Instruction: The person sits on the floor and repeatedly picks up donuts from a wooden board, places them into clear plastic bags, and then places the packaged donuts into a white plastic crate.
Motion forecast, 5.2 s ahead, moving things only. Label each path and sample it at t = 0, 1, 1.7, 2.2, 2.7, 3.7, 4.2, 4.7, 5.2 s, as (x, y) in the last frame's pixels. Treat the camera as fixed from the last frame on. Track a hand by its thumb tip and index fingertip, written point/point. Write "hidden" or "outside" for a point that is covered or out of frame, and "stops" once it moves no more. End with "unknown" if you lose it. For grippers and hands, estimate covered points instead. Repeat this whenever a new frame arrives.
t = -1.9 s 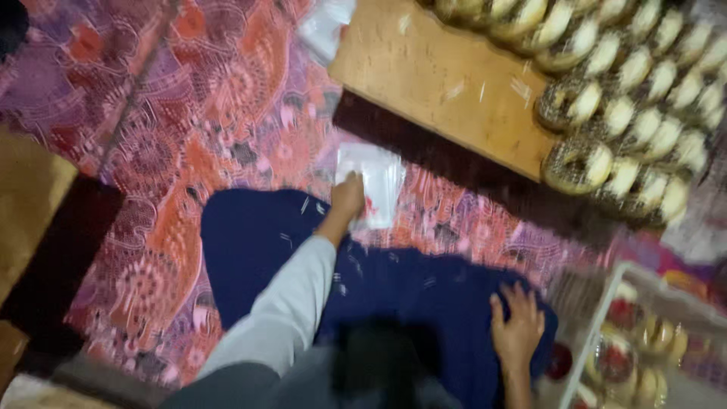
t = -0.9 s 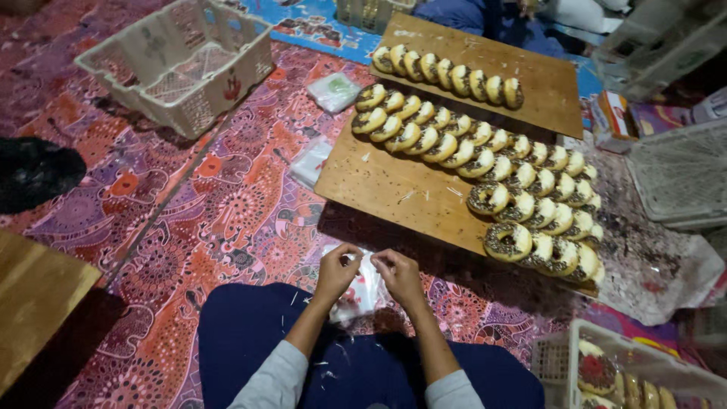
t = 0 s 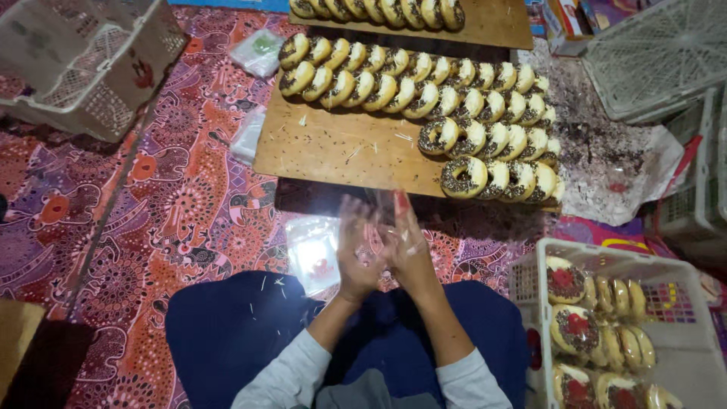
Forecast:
chocolate and cheese topped donut: (465, 177) (436, 199) (352, 209) (258, 302) (215, 351) (230, 322) (268, 297) (292, 279) (356, 285)
clear plastic bag with red logo: (389, 225) (354, 192) (347, 208) (258, 300) (216, 351) (231, 324) (268, 297) (292, 279) (356, 285)
left hand: (388, 251)/(378, 223) (326, 180)/(352, 175) (366, 252)/(344, 233) (237, 305)/(243, 299) (197, 323)/(205, 319) (196, 320)/(207, 321) (221, 323)/(217, 325) (292, 285)/(261, 259) (309, 261)/(309, 254)
right hand: (386, 234)/(394, 201) (430, 219)/(452, 180) (350, 228)/(373, 195) (270, 299)/(272, 285) (204, 330)/(180, 316) (244, 284)/(243, 292) (286, 289)/(297, 306) (313, 271)/(321, 260) (354, 253)/(365, 242)

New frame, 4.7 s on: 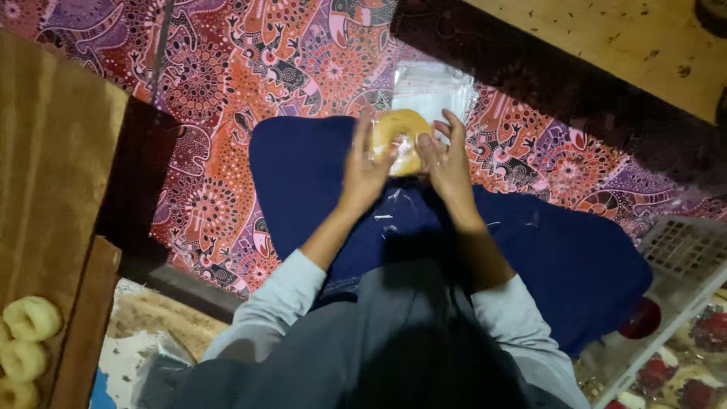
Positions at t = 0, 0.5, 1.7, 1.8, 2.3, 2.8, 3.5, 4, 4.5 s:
chocolate and cheese topped donut: (400, 141) (466, 164) stops
chocolate and cheese topped donut: outside outside outside outside outside outside outside (627, 152) (496, 99)
clear plastic bag with red logo: (400, 141) (466, 164) stops
clear plastic bag with red logo: (433, 100) (433, 100) (426, 108) (427, 108) (442, 122) (527, 103) (531, 105) (511, 82) (493, 79)
left hand: (398, 149)/(369, 106) (416, 115)/(419, 106) (421, 111)/(423, 108) (430, 111)/(430, 103) (438, 115)/(435, 113) (495, 144)/(506, 129) (492, 60)/(500, 58) (467, 51)/(496, 54) (473, 87)/(500, 73)
right hand: (427, 138)/(440, 125) (479, 124)/(498, 112) (449, 104)/(471, 85) (450, 108)/(468, 89) (462, 118)/(461, 107) (491, 136)/(524, 92) (681, 131)/outside (577, 179)/(641, 128) (482, 132)/(531, 88)

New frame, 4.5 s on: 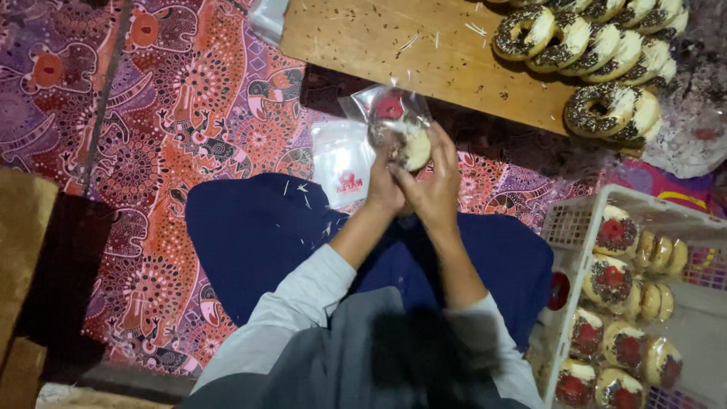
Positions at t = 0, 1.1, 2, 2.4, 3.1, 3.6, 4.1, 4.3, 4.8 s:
chocolate and cheese topped donut: (401, 140) (291, 226) (225, 284) (250, 276) (276, 236) (419, 173) (441, 180) stops
clear plastic bag with red logo: (392, 125) (296, 222) (233, 277) (253, 273) (277, 236) (419, 173) (441, 180) stops
clear plastic bag with red logo: (343, 162) (343, 162) (343, 162) (343, 162) (343, 162) (343, 162) (375, 156) (374, 156) (377, 150)
left hand: (386, 132)/(407, 119) (284, 213)/(290, 207) (238, 250)/(243, 241) (214, 247)/(221, 233) (263, 246)/(264, 262) (375, 153)/(366, 141) (371, 170)/(366, 153) (369, 167)/(368, 158) (381, 164)/(383, 160)
right hand: (399, 168)/(428, 128) (324, 218)/(326, 205) (292, 210)/(285, 190) (282, 247)/(275, 229) (313, 224)/(327, 233) (431, 162)/(434, 156) (398, 154)/(408, 137) (393, 151)/(401, 135) (399, 152)/(410, 136)

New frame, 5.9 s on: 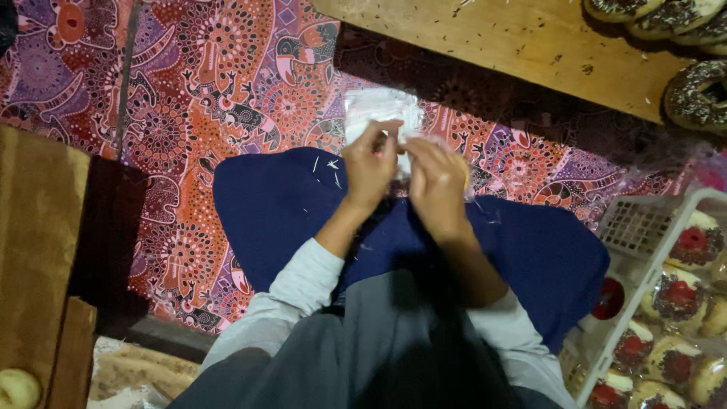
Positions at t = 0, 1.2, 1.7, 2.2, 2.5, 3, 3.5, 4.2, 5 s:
chocolate and cheese topped donut: (622, 6) (622, 6) outside (409, 127) (403, 139) (410, 155) (409, 143) (409, 161) (399, 150)
clear plastic bag with red logo: (389, 148) (368, 111) (375, 99) (376, 97) (378, 112) (379, 110) (376, 81) (382, 87) (362, 80)
left hand: (391, 134)/(394, 126) (347, 74)/(357, 69) (336, 64)/(356, 58) (341, 81)/(353, 51) (345, 101)/(357, 76) (337, 105)/(354, 69) (350, 104)/(384, 75) (339, 86)/(359, 78) (315, 94)/(318, 78)
right hand: (416, 156)/(410, 141) (610, 28)/outside (569, 27)/outside (399, 159)/(431, 102) (395, 179)/(432, 128) (390, 198)/(432, 148) (393, 194)/(411, 136) (401, 206)/(406, 154) (382, 195)/(399, 141)

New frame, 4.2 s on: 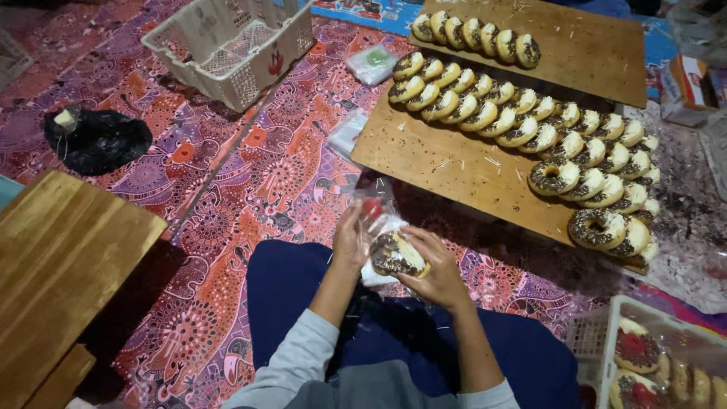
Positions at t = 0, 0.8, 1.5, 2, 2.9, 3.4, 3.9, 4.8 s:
chocolate and cheese topped donut: (399, 254) (390, 248) (399, 224) (393, 226) (295, 302) (299, 300) (302, 291) (307, 267)
clear plastic bag with red logo: (375, 216) (361, 211) (390, 210) (389, 223) (303, 290) (300, 301) (304, 282) (308, 267)
left hand: (356, 202)/(368, 200) (339, 206)/(341, 198) (407, 238)/(393, 222) (404, 263)/(405, 257) (281, 272)/(291, 273) (290, 282)/(295, 279) (274, 278)/(272, 267) (295, 275)/(293, 283)
right hand: (398, 274)/(404, 233) (384, 268)/(398, 229) (396, 238)/(415, 213) (411, 241)/(417, 215) (298, 295)/(300, 292) (300, 277)/(288, 254) (314, 295)/(314, 277) (337, 269)/(347, 261)

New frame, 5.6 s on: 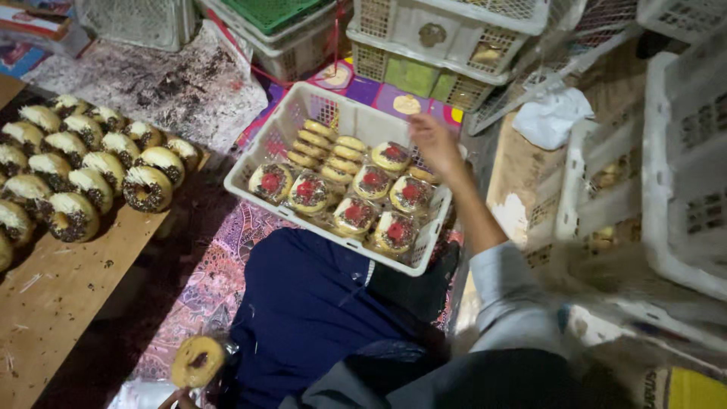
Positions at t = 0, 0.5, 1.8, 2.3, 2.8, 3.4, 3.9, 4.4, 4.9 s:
chocolate and cheese topped donut: hidden hidden hidden hidden (207, 364) (196, 372) (191, 368) (184, 363) (176, 358)
chocolate and cheese topped donut: (193, 366) (193, 366) (193, 366) (193, 366) outside outside hidden hidden hidden
chocolate and cheese topped donut: (198, 361) hidden hidden (201, 368) (184, 403) outside (213, 362) (177, 379) (228, 311)
clear plastic bag with red logo: hidden hidden hidden hidden (208, 362) (196, 372) (191, 368) (184, 363) (176, 358)
clear plastic bag with red logo: (193, 366) (193, 366) (193, 366) (193, 366) outside outside hidden hidden hidden
clear plastic bag with red logo: (202, 361) hidden hidden (201, 368) (184, 403) outside (213, 362) (177, 379) (228, 311)
right hand: (410, 135)/(409, 119) (540, 98)/(554, 65) (261, 293)/(251, 276) (204, 363)/(207, 346) (202, 333)/(198, 315) (216, 367)/(208, 363) (211, 333)/(209, 311) (167, 376)/(183, 354) (238, 275)/(227, 293)

